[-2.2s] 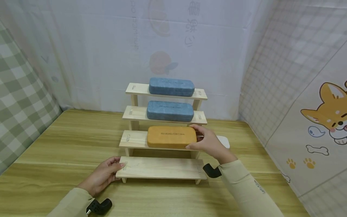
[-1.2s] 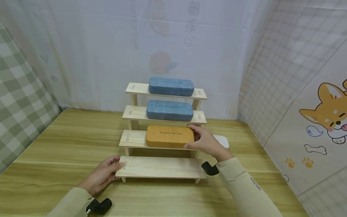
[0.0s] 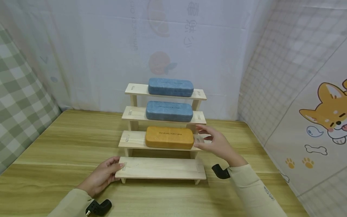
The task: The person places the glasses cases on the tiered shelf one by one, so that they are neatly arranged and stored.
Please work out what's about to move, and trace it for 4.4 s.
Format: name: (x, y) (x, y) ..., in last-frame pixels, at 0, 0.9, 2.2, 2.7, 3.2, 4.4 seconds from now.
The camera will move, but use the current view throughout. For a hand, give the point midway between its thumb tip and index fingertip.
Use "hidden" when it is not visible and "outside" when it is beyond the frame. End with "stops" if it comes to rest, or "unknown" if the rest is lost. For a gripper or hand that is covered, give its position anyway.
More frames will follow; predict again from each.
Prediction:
right hand: (198, 135) (220, 129) (225, 138) (225, 141) stops

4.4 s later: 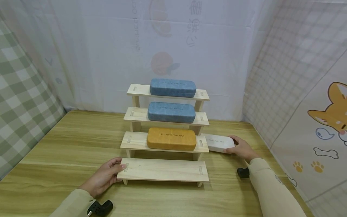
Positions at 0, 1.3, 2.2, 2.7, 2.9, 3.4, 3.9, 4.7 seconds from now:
white glasses case: (217, 143) (234, 146) (243, 155) (238, 159) (235, 163) (224, 167) (210, 168) (191, 168)
right hand: (230, 144) (250, 148) (262, 157) (258, 163) (255, 164) (245, 166) (230, 169) (209, 168)

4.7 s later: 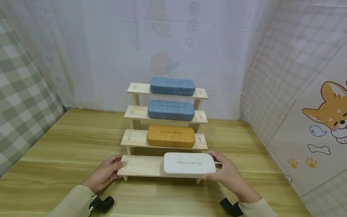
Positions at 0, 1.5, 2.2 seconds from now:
white glasses case: (190, 165) (170, 164) (170, 164)
right hand: (207, 165) (187, 165) (187, 164)

